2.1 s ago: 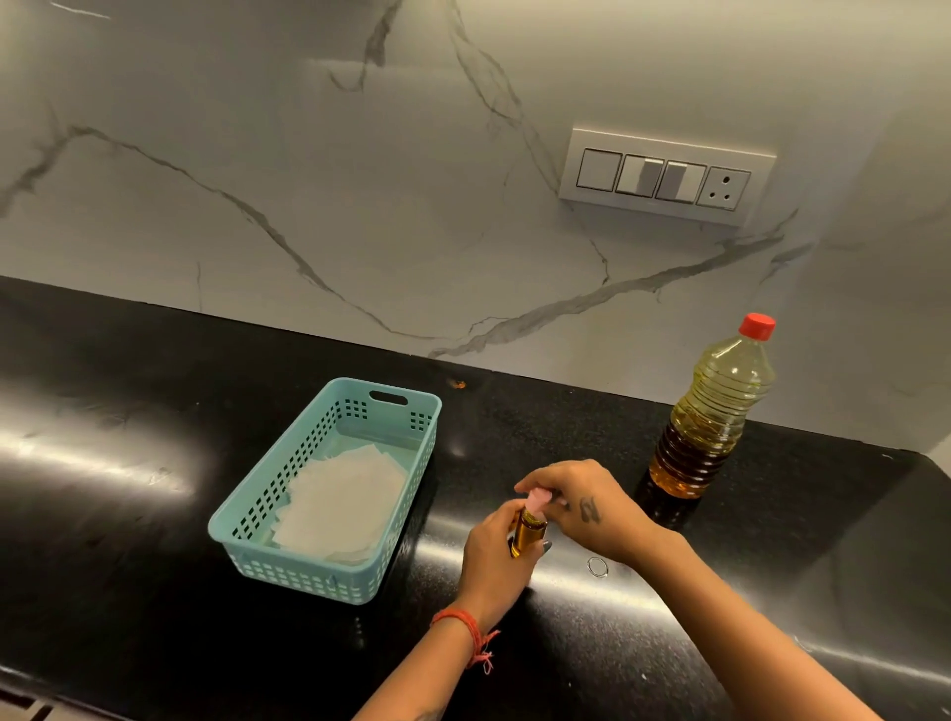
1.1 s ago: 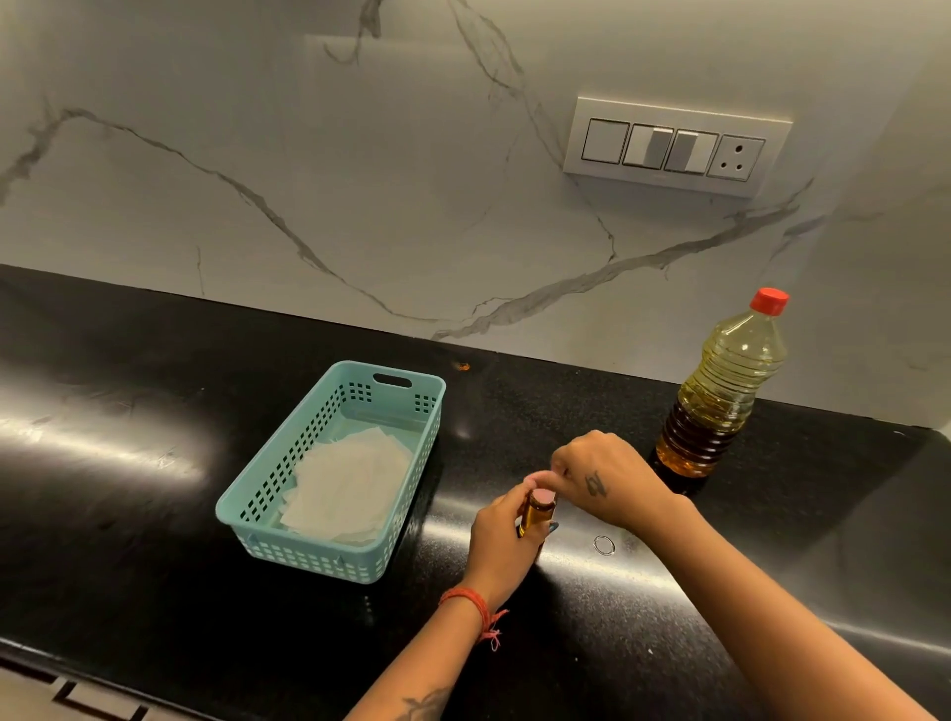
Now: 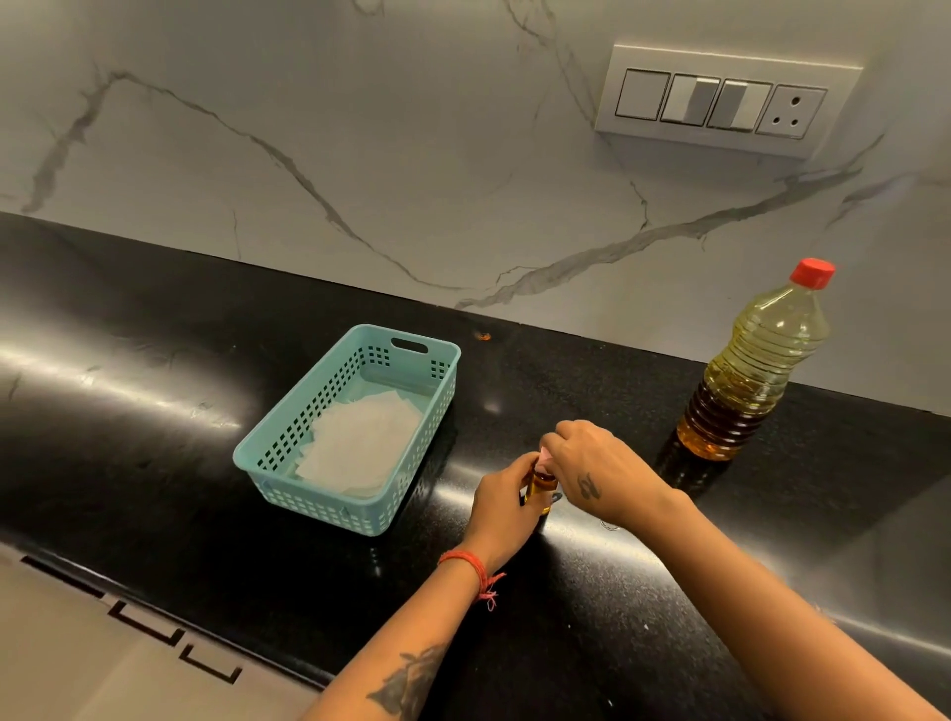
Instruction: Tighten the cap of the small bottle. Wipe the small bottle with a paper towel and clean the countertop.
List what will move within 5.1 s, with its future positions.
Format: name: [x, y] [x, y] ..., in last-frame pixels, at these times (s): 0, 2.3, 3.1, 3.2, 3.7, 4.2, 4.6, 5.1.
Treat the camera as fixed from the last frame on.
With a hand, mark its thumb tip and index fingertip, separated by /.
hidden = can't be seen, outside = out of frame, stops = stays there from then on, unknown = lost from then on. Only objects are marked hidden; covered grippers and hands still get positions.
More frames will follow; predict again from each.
white paper towel piece: hidden [387, 368] [572, 424] [571, 438] [585, 445] [580, 462] [603, 467] [567, 452]
left hand: [556, 491]/[556, 465] [526, 488]/[517, 441] [561, 428]/[559, 397] [563, 436]/[574, 408] [588, 460]/[598, 433] [581, 458]/[585, 445] [566, 457]/[583, 438] [562, 465]/[552, 431]
right hand: [541, 460]/[540, 450] [433, 353]/[437, 357] [598, 444]/[588, 416] [592, 452]/[578, 431] [585, 453]/[588, 447] [594, 471]/[580, 459] [589, 471]/[605, 455] [558, 452]/[553, 438]

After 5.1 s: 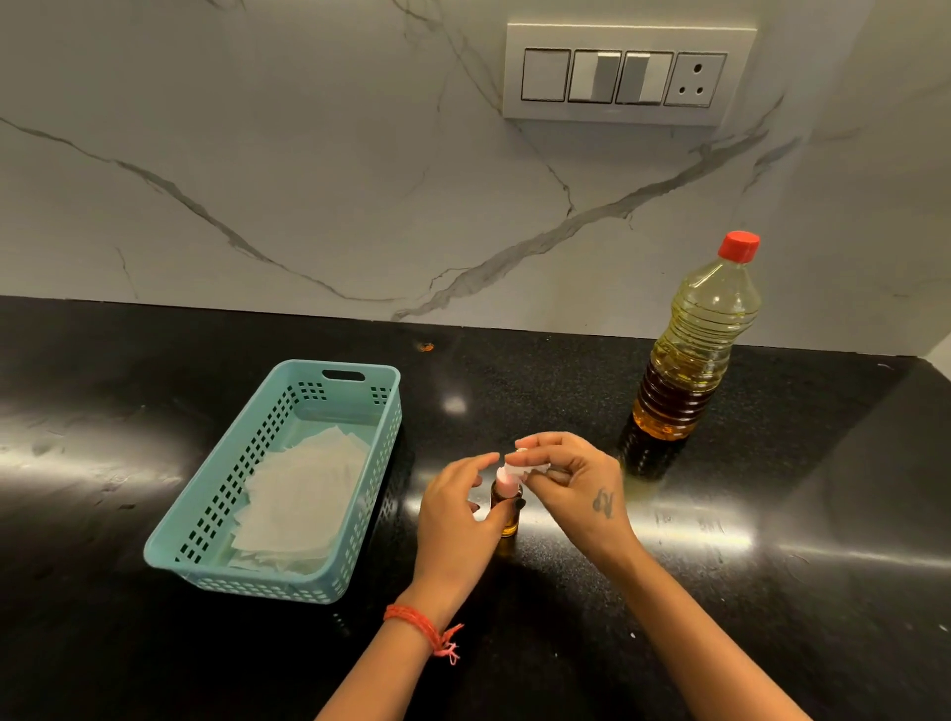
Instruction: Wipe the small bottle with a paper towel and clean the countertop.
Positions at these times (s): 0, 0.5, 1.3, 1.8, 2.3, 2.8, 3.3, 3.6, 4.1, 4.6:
white paper towel piece: [525, 473] [505, 481] [519, 482] [535, 469] [514, 479] [520, 516] [517, 520] [503, 489] [520, 519] [511, 492]
left hand: [522, 487]/[506, 450] [516, 482]/[514, 465] [519, 479]/[516, 465] [520, 479]/[519, 459] [500, 492]/[510, 470] [490, 498]/[497, 470] [488, 490]/[491, 463] [486, 491]/[494, 462] [495, 490]/[499, 466] [499, 490]/[502, 462]
right hand: [516, 473]/[508, 461] [502, 474]/[491, 463] [507, 477]/[500, 465] [528, 475]/[528, 461] [514, 482]/[510, 471] [516, 508]/[508, 492] [519, 522]/[510, 501] [506, 497]/[495, 472] [522, 521]/[508, 507] [518, 499]/[504, 479]

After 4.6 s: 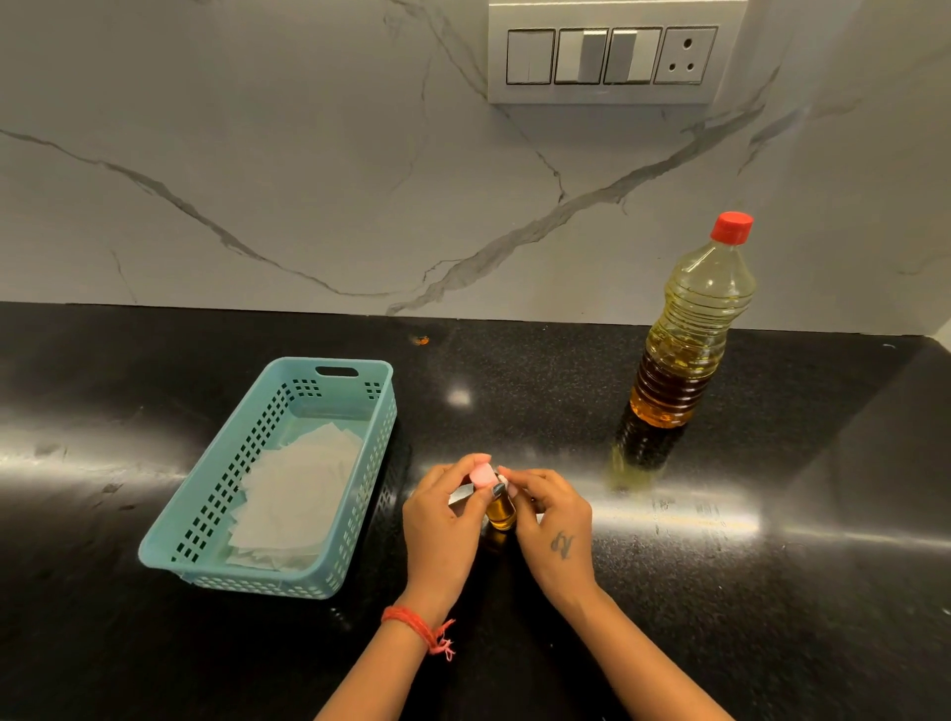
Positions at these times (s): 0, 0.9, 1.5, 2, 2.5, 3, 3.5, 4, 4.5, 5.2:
white paper towel piece: [505, 485] [520, 520] [498, 492] [506, 497] [514, 501] [504, 489] [526, 519] hidden hidden hidden
left hand: [491, 483]/[492, 455] [486, 491]/[489, 459] [489, 495]/[485, 466] [498, 500]/[507, 474] [489, 501]/[491, 473] [493, 494]/[494, 458] [494, 496]/[495, 463] [489, 505]/[495, 469] [486, 509]/[481, 476] [471, 481]/[456, 463]
right hand: [512, 492]/[497, 472] [522, 513]/[501, 503] [509, 498]/[484, 478] [522, 515]/[502, 512] [525, 511]/[507, 491] [508, 495]/[496, 479] [529, 508]/[513, 499] [522, 510]/[505, 503] [521, 499]/[501, 494] [523, 511]/[515, 499]

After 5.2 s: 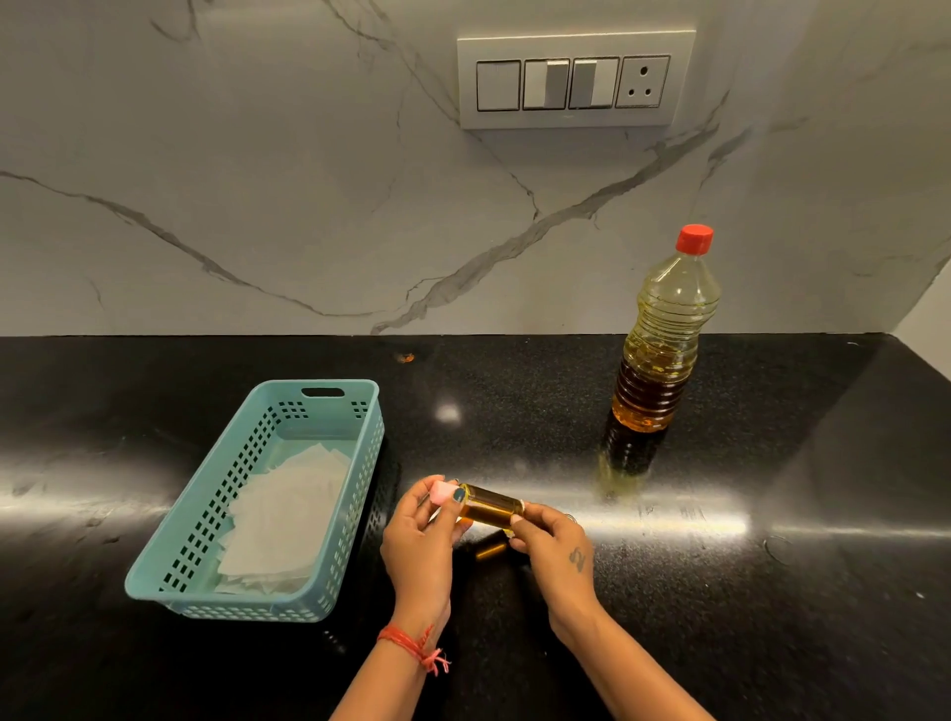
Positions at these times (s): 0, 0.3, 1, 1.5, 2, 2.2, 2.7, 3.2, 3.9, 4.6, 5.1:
small oil bottle with pink cap: [480, 504] [481, 503] [492, 515] [489, 519] [491, 523] [491, 519] [488, 524] [488, 528] [491, 515] stops
white paper towel piece: hidden hidden [511, 524] [512, 527] [496, 502] [508, 532] [481, 484] [478, 499] [489, 475] [533, 539] [526, 532]
left hand: [460, 494]/[444, 476] [458, 491]/[443, 474] [502, 477]/[479, 478] [492, 488]/[476, 467] [488, 504]/[487, 479] [492, 506]/[491, 472] [490, 508]/[480, 459] [497, 509]/[469, 455] [502, 504]/[474, 457] [502, 528]/[487, 480] [488, 535]/[492, 491]
right hand: [512, 521]/[503, 509] [508, 516]/[512, 517] [511, 534]/[506, 508] [510, 545]/[507, 527] [499, 509]/[487, 490] [510, 527]/[498, 510] [491, 502]/[475, 485] [482, 496]/[462, 486] [499, 475]/[468, 471] [535, 523]/[516, 517] [495, 530]/[501, 496]

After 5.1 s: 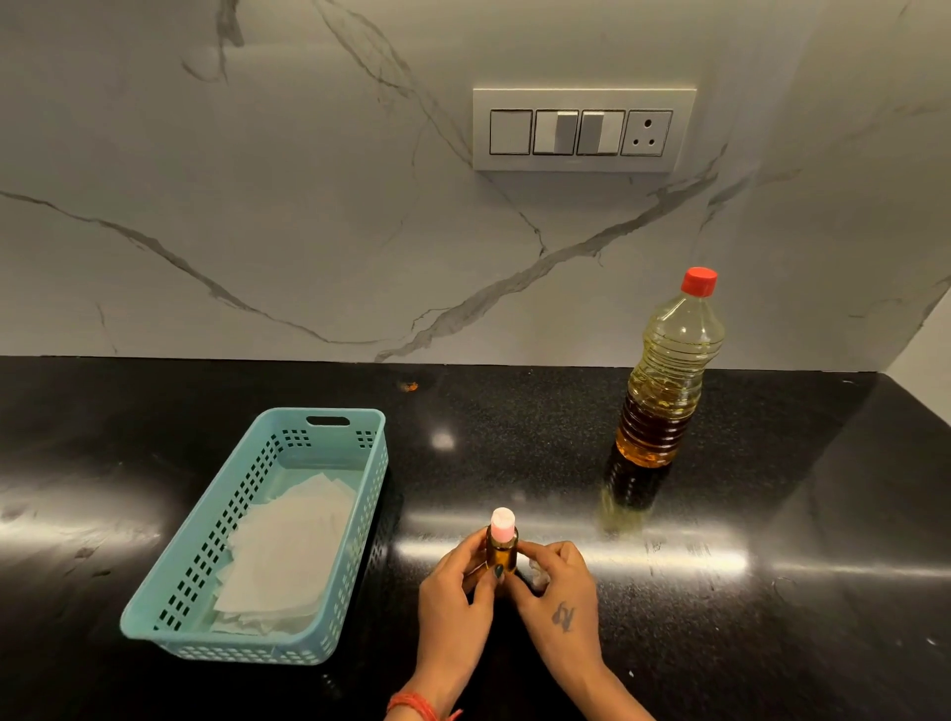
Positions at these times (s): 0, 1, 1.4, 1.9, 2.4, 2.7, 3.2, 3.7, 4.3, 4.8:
small oil bottle with pink cap: [502, 546] [524, 440] [526, 424] stops
white paper towel piece: [533, 571] [551, 463] [553, 448] [573, 493] [578, 547] [553, 566] [548, 602] [609, 552] [578, 541] [597, 553]
left hand: [495, 573]/[500, 527] [518, 462]/[523, 432] [520, 447]/[525, 415] [509, 520]/[515, 486] [514, 609]/[518, 563] [511, 614]/[509, 565] [501, 618]/[500, 571] stops
right hand: [502, 568]/[508, 532] [524, 457]/[530, 439] [525, 439]/[534, 423] [572, 491]/[567, 470] [585, 572]/[578, 554] [585, 622]/[566, 573] [564, 660]/[541, 624] [607, 583]/[590, 565] [540, 586]/[559, 529] [565, 595]/[578, 543]

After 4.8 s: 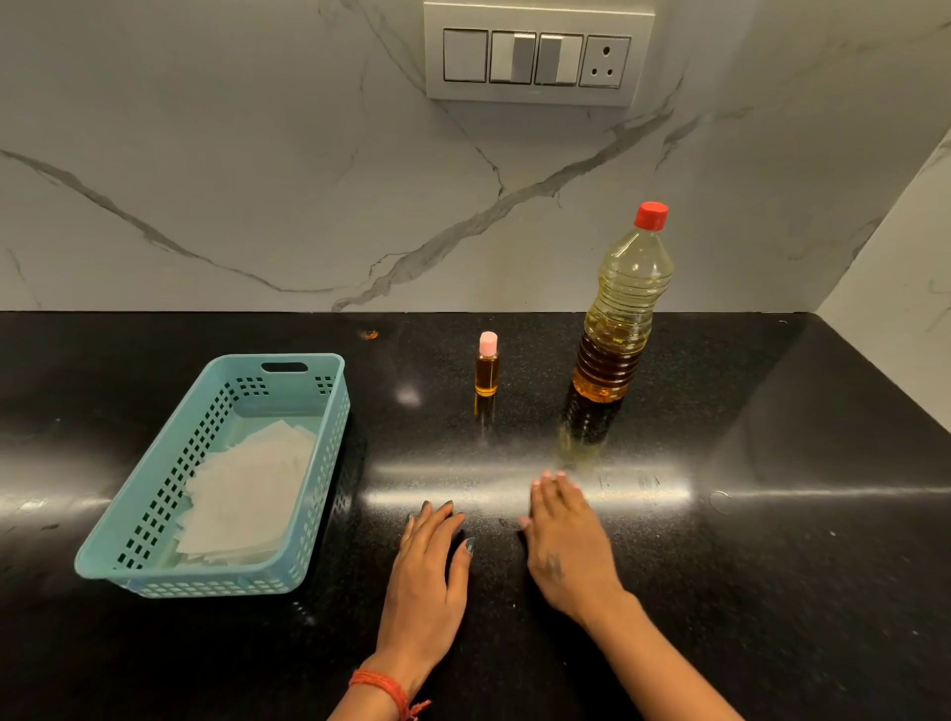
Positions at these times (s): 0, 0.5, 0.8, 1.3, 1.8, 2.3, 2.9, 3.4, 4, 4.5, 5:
white paper towel piece: [553, 477] [588, 486] [594, 473] [603, 455] [600, 470] [570, 450] [549, 417] [596, 462] [625, 473] [688, 477] [703, 491]
left hand: [465, 536]/[463, 503] [462, 538]/[462, 502] [466, 538]/[464, 505] [466, 540]/[460, 504] [469, 541]/[460, 508] [470, 542]/[462, 507] [464, 535]/[455, 494] [462, 533]/[453, 494] [473, 510]/[466, 480] [494, 504]/[485, 476] [497, 509]/[488, 479]
right hand: [522, 514]/[536, 471] [601, 485]/[593, 478] [562, 518]/[547, 490] [577, 482]/[585, 457] [583, 496]/[591, 487] [552, 477]/[571, 442] [525, 443]/[546, 412] [565, 491]/[588, 455] [595, 497]/[624, 464] [632, 485]/[660, 454] [654, 511]/[675, 471]

